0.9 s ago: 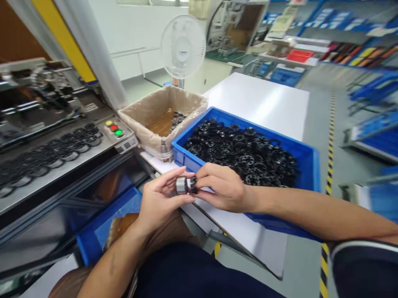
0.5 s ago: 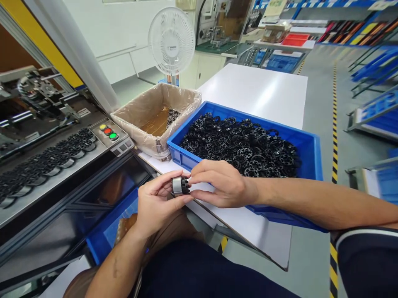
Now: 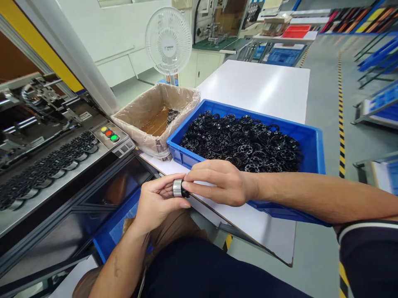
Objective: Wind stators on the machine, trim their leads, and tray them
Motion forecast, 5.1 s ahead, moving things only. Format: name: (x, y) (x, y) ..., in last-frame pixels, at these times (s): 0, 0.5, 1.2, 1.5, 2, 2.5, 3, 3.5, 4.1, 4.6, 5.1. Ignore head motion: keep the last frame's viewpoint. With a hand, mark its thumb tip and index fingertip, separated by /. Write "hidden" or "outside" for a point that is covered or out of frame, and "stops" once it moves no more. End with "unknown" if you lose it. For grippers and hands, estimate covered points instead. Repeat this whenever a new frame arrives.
silver stator core: (178, 188) (164, 184) outside hidden hidden hidden hidden hidden hidden hidden hidden
black plastic end cap: (185, 190) (170, 186) outside hidden hidden hidden hidden hidden hidden hidden hidden
silver stator core: hidden hidden hidden hidden hidden hidden (135, 176) (178, 189) (178, 183) (179, 186) (181, 187)
left hand: (195, 203)/(185, 174) (166, 188)/(169, 170) outside (73, 133)/(71, 120) (165, 137)/(168, 136) (163, 119)/(161, 118) (144, 183)/(141, 163) (191, 201)/(181, 173) (191, 194)/(181, 170) (192, 196)/(181, 171) (192, 195)/(184, 171)
right hand: (197, 193)/(185, 190) (188, 184)/(178, 168) (206, 156)/(194, 149) (210, 155)/(204, 156) (219, 155)/(213, 159) (209, 147)/(209, 152) (200, 140)/(199, 140) (191, 185)/(188, 185) (190, 187)/(183, 179) (189, 193)/(185, 178) (190, 193)/(186, 178)

